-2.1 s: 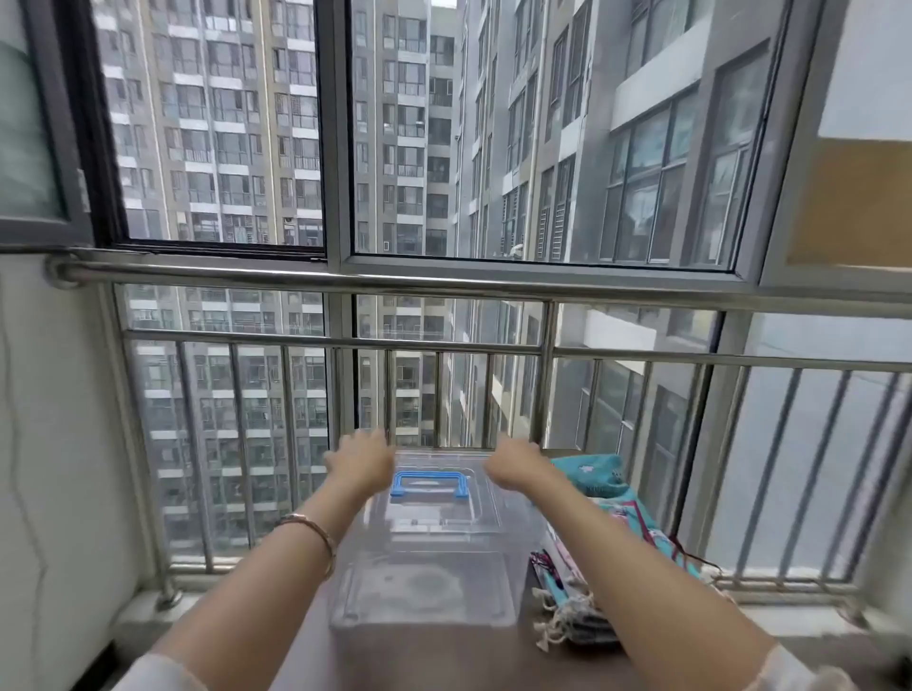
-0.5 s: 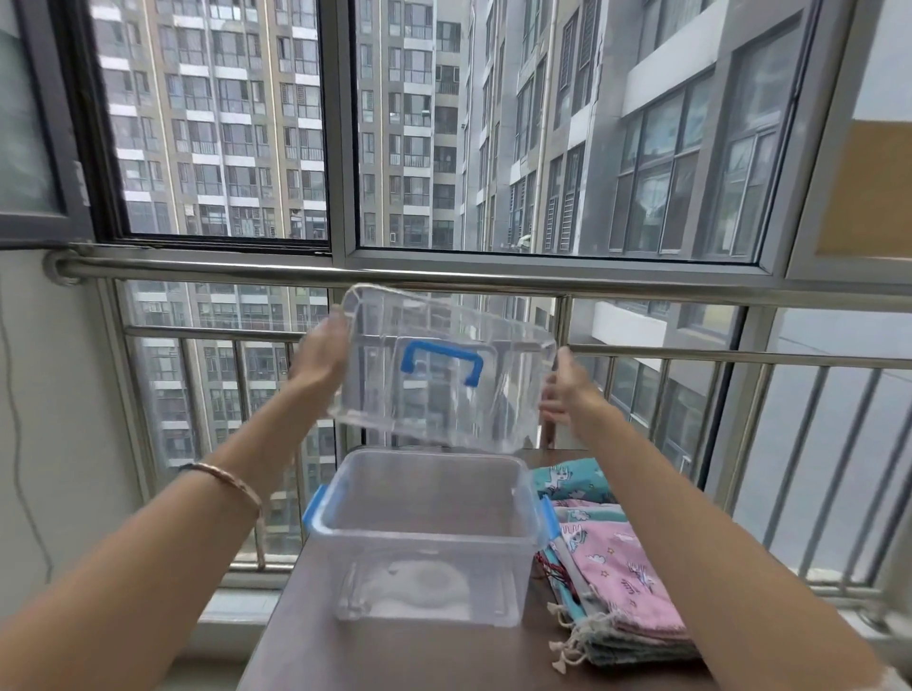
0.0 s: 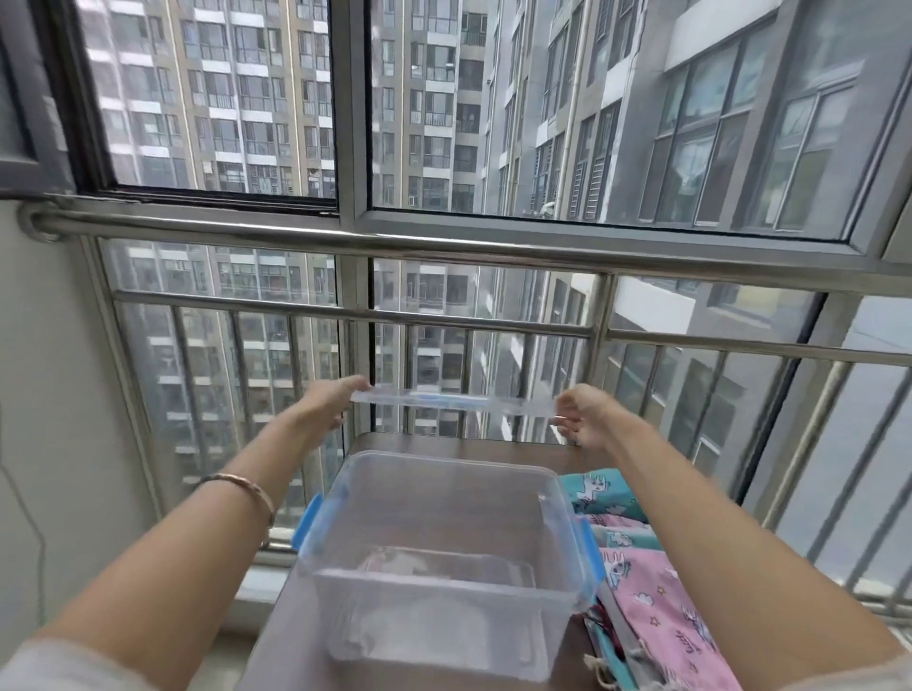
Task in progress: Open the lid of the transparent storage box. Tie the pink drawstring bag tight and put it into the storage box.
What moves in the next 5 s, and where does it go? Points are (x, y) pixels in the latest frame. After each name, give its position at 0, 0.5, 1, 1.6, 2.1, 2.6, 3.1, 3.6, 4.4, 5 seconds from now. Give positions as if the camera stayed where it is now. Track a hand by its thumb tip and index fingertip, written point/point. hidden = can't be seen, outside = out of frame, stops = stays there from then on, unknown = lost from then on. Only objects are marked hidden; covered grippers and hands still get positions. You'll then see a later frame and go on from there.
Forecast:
clear plastic lid with blue handle: (456, 403) (439, 458) (442, 486) stops
pink unicorn drawstring bag: (667, 615) (667, 615) (667, 615) (667, 615) (685, 623) (722, 595) outside outside outside outside
left hand: (369, 390)/(367, 399) (341, 470)/(344, 469) (358, 439)/(359, 476) (611, 472)/(619, 473) (660, 679)/(661, 667) (674, 508)/(678, 535) (501, 624)/(483, 659) (440, 565)/(476, 610) (535, 593)/(514, 556) (529, 631)/(526, 661)
right hand: (559, 409)/(556, 410) (538, 468)/(531, 465) (539, 454)/(538, 459) (678, 555)/(657, 553) outside/(760, 686) (794, 511)/(760, 510) (607, 639)/(649, 673) (622, 573)/(577, 567) (520, 608)/(514, 638) (529, 647)/(509, 614)

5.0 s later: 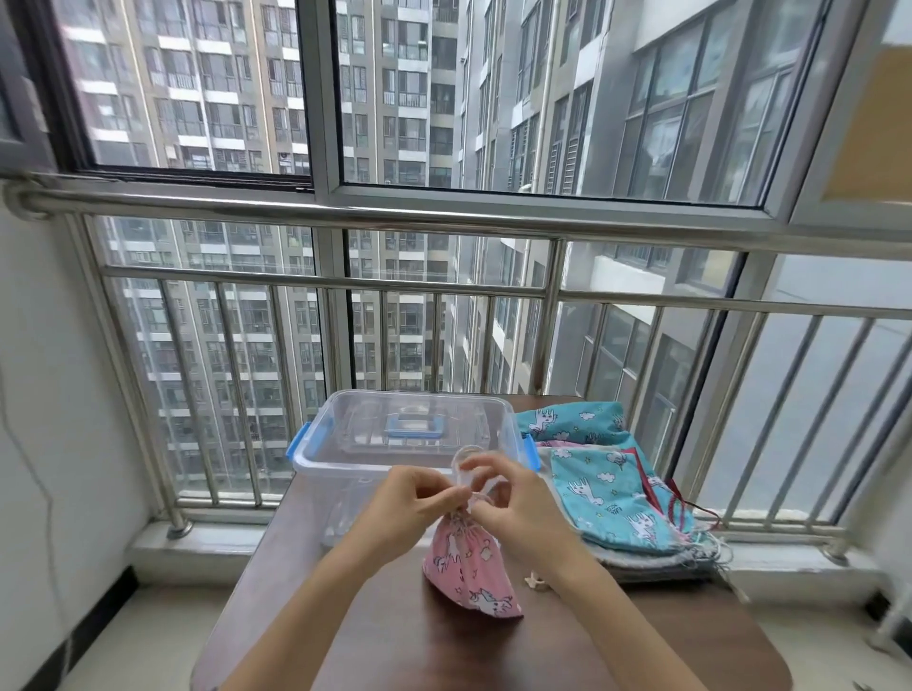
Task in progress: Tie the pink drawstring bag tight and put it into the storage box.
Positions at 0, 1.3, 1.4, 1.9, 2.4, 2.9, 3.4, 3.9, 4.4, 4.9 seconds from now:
pink unicorn drawstring bag: (467, 567) (458, 572) (462, 567) (474, 592) (475, 585) (475, 587) (476, 580) (469, 578) (469, 592) (469, 594)
left hand: (471, 490)/(470, 511) (466, 489)/(467, 499) (445, 486)/(445, 497) (456, 479)/(456, 475) (475, 525)/(478, 478) (496, 512)/(498, 512) (484, 497)/(490, 508) (479, 491)/(484, 491) (480, 502)/(485, 518) (480, 499)/(478, 513)
right hand: (472, 503)/(457, 479) (511, 438)/(478, 467) (528, 438)/(499, 463) (463, 524)/(477, 534) (472, 493)/(464, 491) (479, 493)/(484, 490) (486, 495)/(481, 475) (477, 498)/(476, 507) (478, 511)/(478, 514) (479, 507)/(481, 514)

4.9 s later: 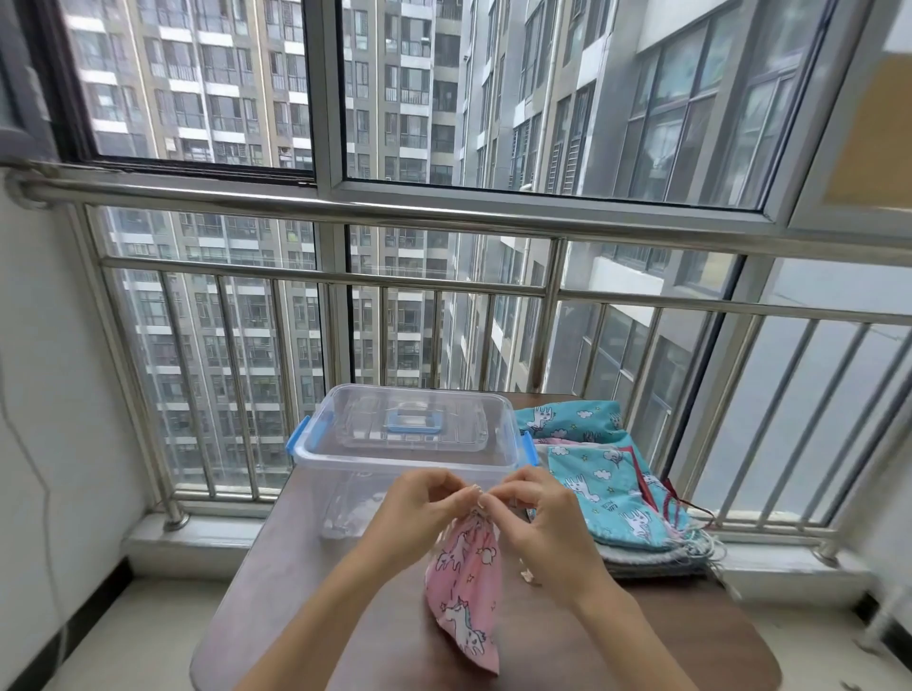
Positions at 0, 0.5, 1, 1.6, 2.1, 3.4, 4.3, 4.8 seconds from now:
pink unicorn drawstring bag: (466, 587) (465, 582) (468, 588) (464, 595) (462, 600) (462, 588) (467, 595) (469, 381)
left hand: (479, 493)/(477, 507) (463, 504)/(466, 507) (468, 510)/(477, 496) (482, 508)/(502, 489) (467, 512)/(455, 488) (471, 493)/(468, 512) (467, 506)/(473, 528) (434, 401)/(453, 387)
right hand: (478, 500)/(480, 508) (497, 493)/(495, 521) (469, 502)/(471, 521) (481, 522)/(477, 532) (468, 517)/(467, 497) (466, 513)/(484, 500) (469, 551)/(468, 523) (515, 349)/(504, 322)

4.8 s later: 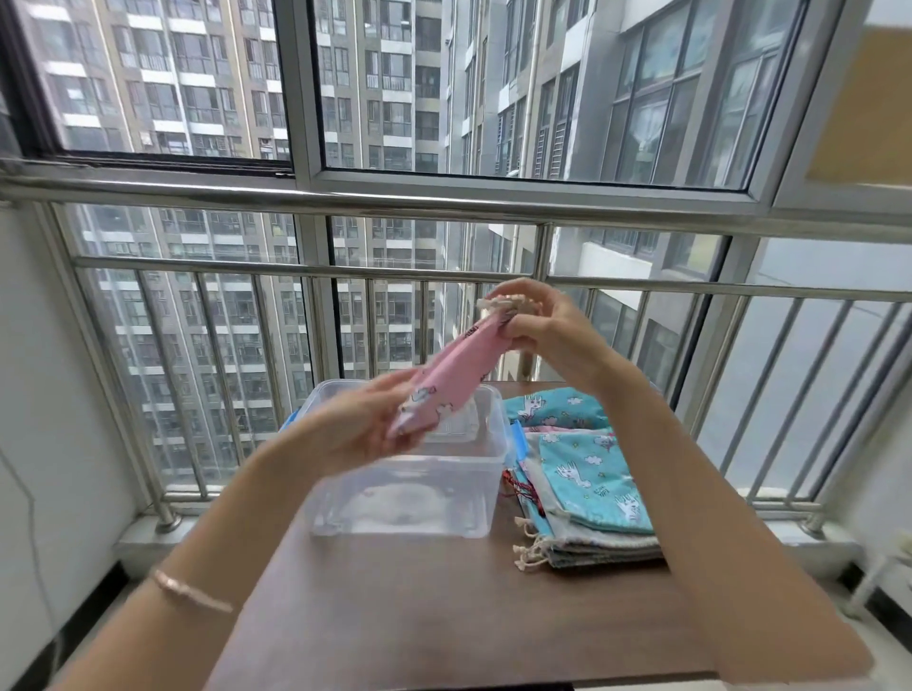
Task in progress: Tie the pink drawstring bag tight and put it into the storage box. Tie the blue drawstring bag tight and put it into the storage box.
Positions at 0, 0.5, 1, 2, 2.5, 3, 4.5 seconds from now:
pink unicorn drawstring bag: (452, 373) (412, 488) (416, 510) stops
blue unicorn drawstring bag: (591, 480) (591, 480) (591, 480) (610, 462) (577, 489) (476, 545) (463, 567)
left hand: (419, 394)/(438, 379) (378, 455)/(398, 460) (424, 428)/(420, 441) (578, 452)/(590, 455) (541, 418)/(540, 438) (349, 467)/(344, 494) (469, 466)/(460, 494)
right hand: (500, 339)/(488, 311) (455, 458)/(466, 464) (451, 427)/(454, 437) (647, 487)/(636, 480) (618, 417)/(614, 445) (544, 476)/(565, 499) (473, 488)/(464, 439)

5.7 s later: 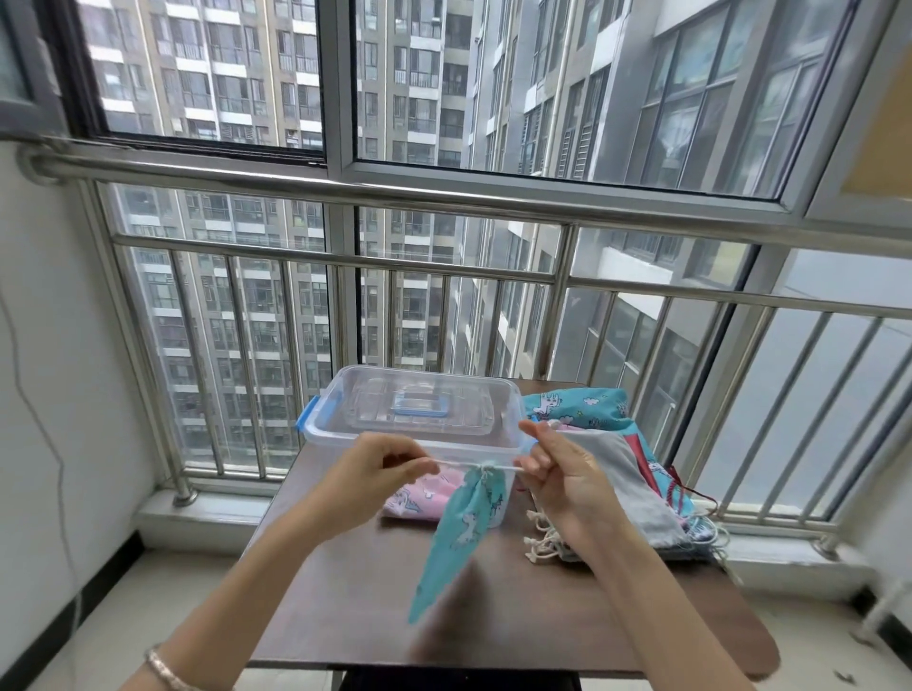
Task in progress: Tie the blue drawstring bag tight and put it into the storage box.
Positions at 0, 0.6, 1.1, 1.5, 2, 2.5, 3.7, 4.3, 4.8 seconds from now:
blue unicorn drawstring bag: (460, 533) (452, 558) (485, 543) (445, 556) (437, 561) (428, 560) (436, 560) (447, 572) (438, 560)
left hand: (438, 467)/(440, 476) (481, 466)/(482, 426) (432, 480)/(460, 490) (427, 465)/(439, 464) (451, 468)/(445, 469) (444, 435)/(451, 451) (473, 477)/(473, 493) (464, 478)/(453, 491) (461, 473)/(460, 484)
right hand: (532, 427)/(510, 427) (459, 467)/(472, 510) (477, 457)/(485, 489) (470, 459)/(468, 482) (462, 478)/(460, 501) (459, 465)/(462, 487) (474, 496)/(490, 483) (468, 485)/(474, 475) (462, 486)/(454, 496)

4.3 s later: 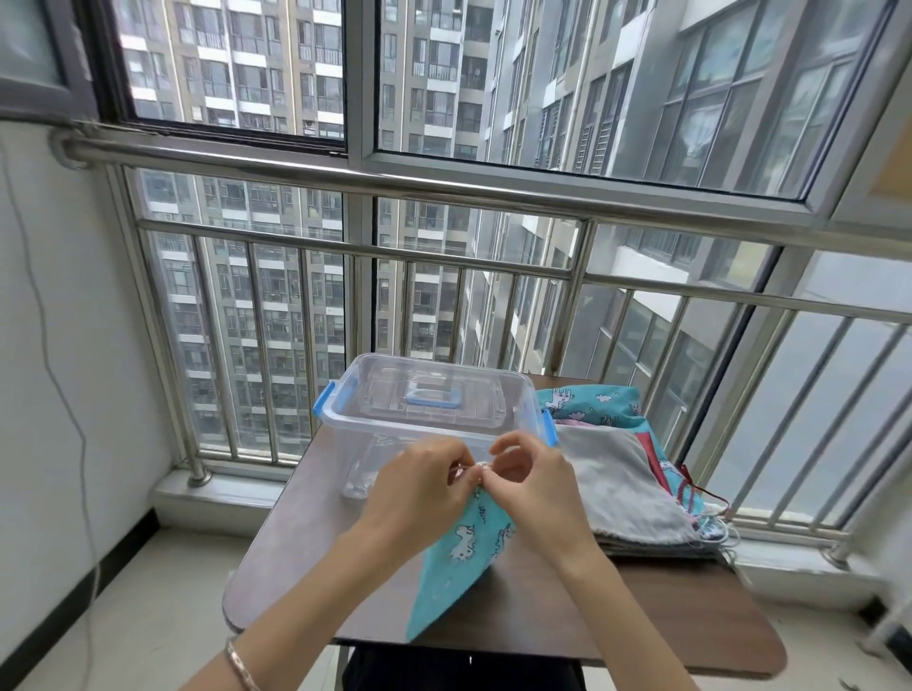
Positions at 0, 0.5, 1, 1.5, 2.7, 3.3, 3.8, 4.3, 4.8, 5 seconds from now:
blue unicorn drawstring bag: (459, 556) (450, 544) (455, 547) (454, 547) (468, 534) (449, 557) (450, 563) stops
left hand: (478, 465)/(467, 478) (475, 461)/(473, 471) (474, 465)/(470, 487) (478, 461)/(472, 482) (472, 492)/(474, 488) (476, 488)/(482, 471) (491, 470)/(499, 461) (480, 492)/(481, 483) (477, 494)/(487, 508) (478, 485)/(478, 509)
right hand: (482, 472)/(488, 463) (476, 473)/(468, 483) (478, 472)/(486, 463) (479, 470)/(477, 471) (485, 496)/(502, 480) (487, 489)/(492, 472) (484, 501)/(466, 492) (485, 492)/(475, 486) (474, 494)/(469, 486) (475, 492)/(475, 484)

